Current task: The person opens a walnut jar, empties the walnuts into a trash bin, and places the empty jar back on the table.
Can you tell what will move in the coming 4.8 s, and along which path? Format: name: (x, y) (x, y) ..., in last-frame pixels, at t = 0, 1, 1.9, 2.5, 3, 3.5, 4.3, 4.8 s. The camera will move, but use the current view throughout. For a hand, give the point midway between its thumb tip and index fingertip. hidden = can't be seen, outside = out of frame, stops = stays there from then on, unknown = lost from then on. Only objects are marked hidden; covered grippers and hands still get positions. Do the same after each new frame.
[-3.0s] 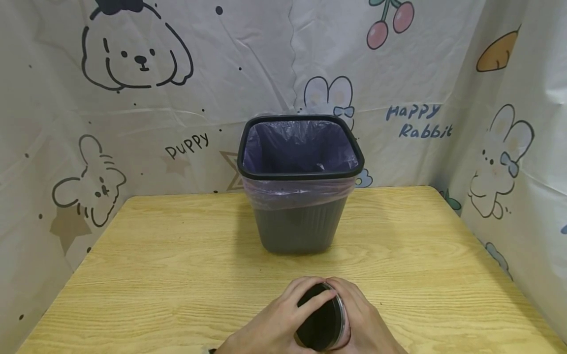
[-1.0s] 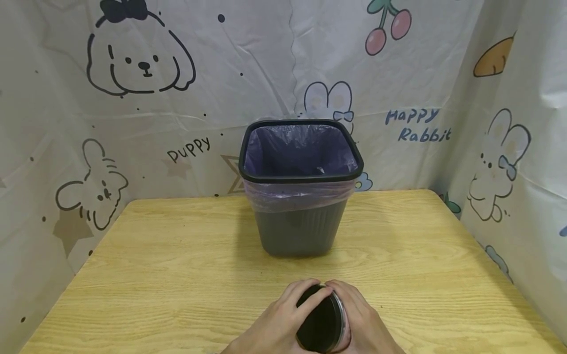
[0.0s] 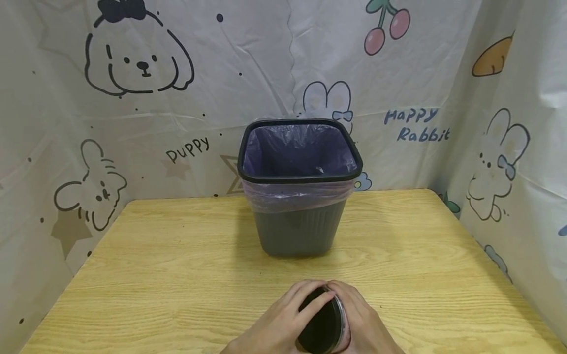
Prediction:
left hand: (331, 320) (330, 316) (328, 315) (328, 315) (328, 315) (329, 315) (334, 331) (334, 329)

